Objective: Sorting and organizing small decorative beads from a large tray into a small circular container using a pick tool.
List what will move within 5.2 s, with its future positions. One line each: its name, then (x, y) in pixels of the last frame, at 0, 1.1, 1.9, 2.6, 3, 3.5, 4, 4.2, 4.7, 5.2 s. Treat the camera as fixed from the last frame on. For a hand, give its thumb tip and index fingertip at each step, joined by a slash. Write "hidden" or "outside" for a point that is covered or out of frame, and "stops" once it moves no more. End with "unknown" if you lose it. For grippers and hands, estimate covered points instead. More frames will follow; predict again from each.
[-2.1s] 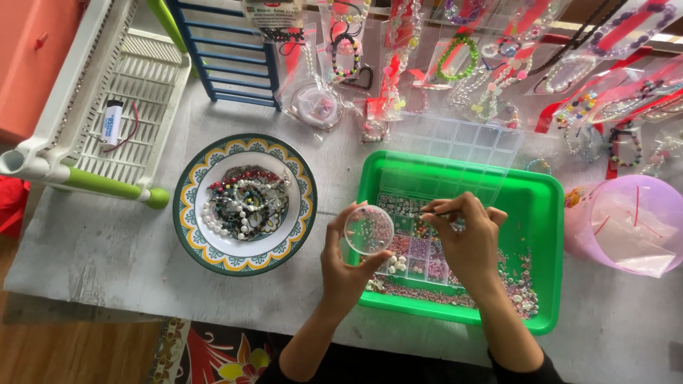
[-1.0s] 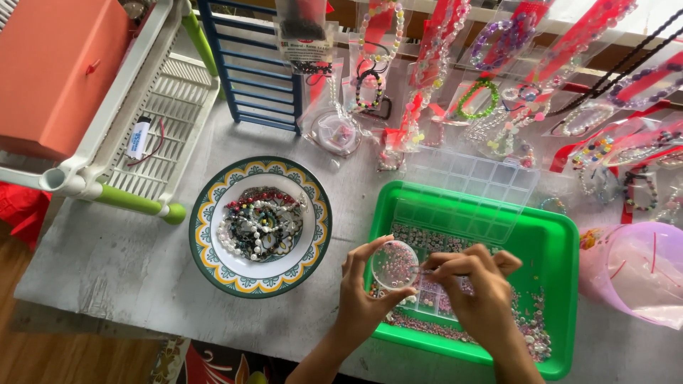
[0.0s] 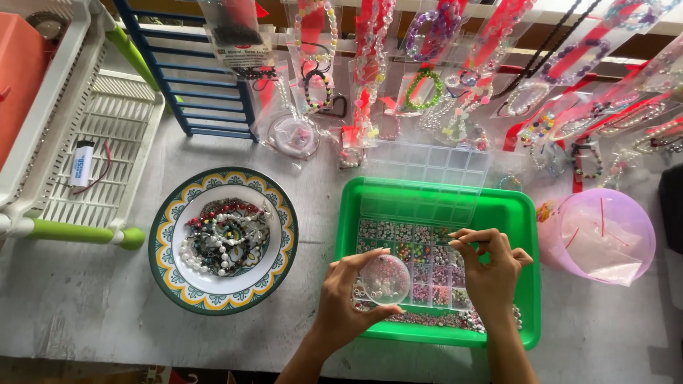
small round clear container: (385, 279) (381, 276) (383, 278) (340, 257) (350, 258) (360, 263) (352, 259) (341, 255) (355, 266) (398, 326)
metal tweezers: (463, 239) (404, 286) (418, 288) (439, 260) (401, 247) (379, 282) (427, 237) (408, 236) (425, 228) (439, 321)
left hand: (402, 311)/(380, 255) (398, 307)/(378, 253) (398, 308)/(377, 253) (364, 277)/(324, 238) (374, 279)/(339, 237) (380, 282)/(351, 243) (374, 284)/(339, 240) (367, 274)/(327, 237) (380, 292)/(333, 244) (424, 361)/(378, 301)
right hand: (454, 239)/(460, 248) (399, 286)/(401, 294) (417, 290)/(420, 292) (429, 258)/(438, 260) (394, 250)/(399, 250) (372, 284)/(375, 283) (420, 238)/(428, 241) (399, 238)/(405, 239) (412, 233)/(426, 224) (444, 325)/(470, 331)

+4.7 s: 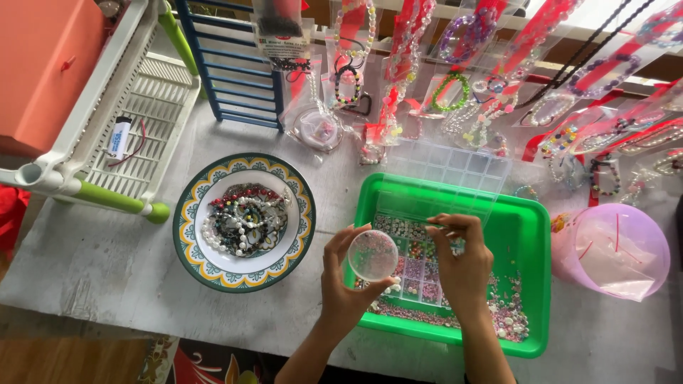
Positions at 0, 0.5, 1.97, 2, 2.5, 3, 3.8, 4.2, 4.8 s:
small round clear container: (372, 255) (412, 312) (270, 290) (269, 289) (269, 288) (268, 289) (361, 297) (438, 290) (457, 288)
metal tweezers: (442, 225) (452, 312) (278, 254) (279, 254) (284, 261) (280, 266) (427, 269) (475, 284) (478, 281)
left hand: (395, 282)/(352, 232) (435, 348)/(396, 287) (296, 315)/(253, 273) (295, 314)/(253, 273) (295, 311)/(252, 273) (294, 314)/(252, 274) (386, 330)/(350, 270) (460, 325)/(427, 263) (476, 323)/(448, 264)
right hand: (428, 230)/(443, 221) (457, 316)/(482, 323) (270, 254)/(275, 255) (272, 255)/(278, 254) (282, 256)/(281, 264) (279, 260)/(275, 268) (426, 273)/(441, 265) (479, 288)/(504, 286) (486, 281)/(491, 288)

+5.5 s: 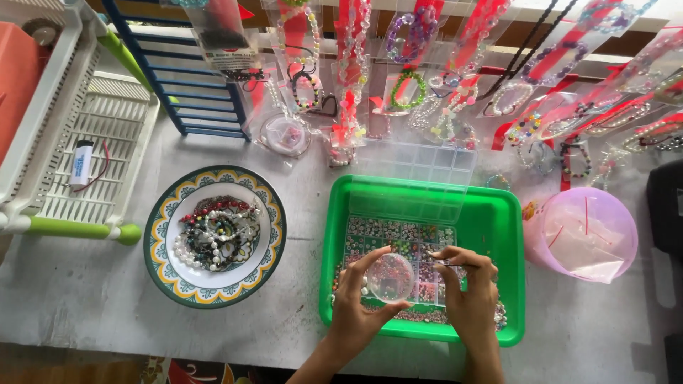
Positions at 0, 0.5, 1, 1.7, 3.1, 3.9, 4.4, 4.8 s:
metal tweezers: (446, 261) (426, 281) (451, 276) (427, 276) (418, 278) (447, 274) (419, 283) (446, 280)
left hand: (410, 305)/(383, 252) (414, 315)/(391, 260) (415, 313)/(389, 258) (413, 316)/(389, 260) (409, 318)/(383, 261) (402, 303)/(369, 253) stops
right hand: (440, 265)/(453, 262) (426, 285)/(433, 285) (437, 280)/(451, 277) (425, 270)/(425, 280) (417, 274)/(424, 279) (428, 274)/(440, 268) (420, 278)/(425, 285) (434, 280)/(449, 278)

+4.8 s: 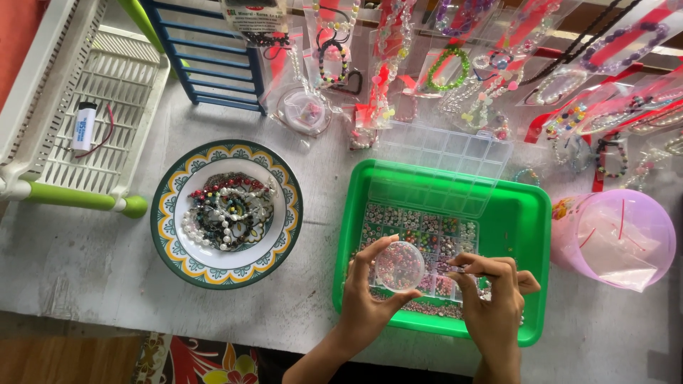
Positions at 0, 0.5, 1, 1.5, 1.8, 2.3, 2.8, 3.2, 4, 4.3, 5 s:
small round clear container: (399, 267) (400, 269) (399, 268) (397, 267) (395, 264) (405, 268) (421, 285) (418, 281) (422, 283) stops
metal tweezers: (465, 271) (429, 279) (457, 278) (467, 275) (480, 272) (500, 294) (450, 293) (448, 292) (500, 300) (457, 281) (462, 286)
left hand: (420, 294)/(388, 241) (421, 296)/(390, 242) (420, 295)/(390, 242) (418, 295)/(387, 242) (415, 291)/(381, 239) (424, 299)/(399, 244) (435, 317)/(419, 257) (433, 312)/(417, 254) (435, 316)/(420, 255) stops
right hand: (452, 270)/(469, 269) (436, 276)/(438, 282) (452, 277)/(475, 284) (453, 268)/(473, 278) (463, 265)/(480, 272) (487, 290)/(502, 291) (446, 288)/(459, 295) (445, 289)/(453, 294) (490, 295)/(514, 313) (456, 275)/(462, 286) (464, 281)/(467, 292)

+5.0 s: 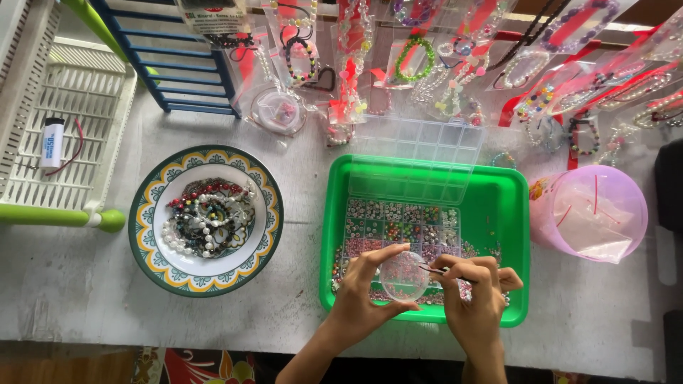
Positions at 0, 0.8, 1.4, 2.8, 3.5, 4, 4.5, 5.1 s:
metal tweezers: (443, 272) (443, 274) (445, 278) (445, 276) (486, 281) (416, 272) (474, 279) (481, 280)
right hand: (445, 267)/(448, 277) (447, 268)/(446, 278) (451, 272)/(453, 283) (447, 271)/(448, 279) (470, 275)/(492, 283) (417, 269)/(418, 275) (467, 276)/(479, 283) (469, 276)/(486, 281)

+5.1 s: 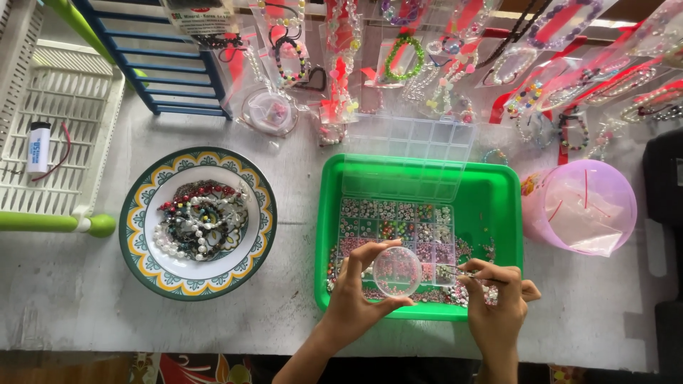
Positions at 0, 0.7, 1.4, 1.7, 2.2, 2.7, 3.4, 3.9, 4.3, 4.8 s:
small round clear container: (397, 271) (392, 275) (394, 276) (393, 270) (392, 273) (385, 266) (385, 266) (382, 262) (383, 263) (386, 269)
metal tweezers: (475, 276) (411, 256) (419, 258) (475, 277) (427, 267) (427, 261) (408, 248) (426, 255) (445, 250) (404, 250)
left hand: (413, 304)/(387, 248) (409, 306)/(384, 259) (411, 308)/(385, 256) (409, 300)/(382, 251) (408, 306)/(381, 254) (404, 298)/(374, 248) (404, 296)/(376, 240) (402, 292)/(373, 237) (403, 292)/(373, 238) (407, 300)/(378, 242)
right hand: (462, 272)/(479, 278) (406, 253)/(414, 251) (409, 256)/(428, 258) (461, 278)/(481, 276) (423, 264)/(434, 266) (425, 256)/(435, 259) (402, 246)/(408, 246) (421, 248)/(428, 253) (434, 245)/(448, 251) (398, 244)/(400, 247)

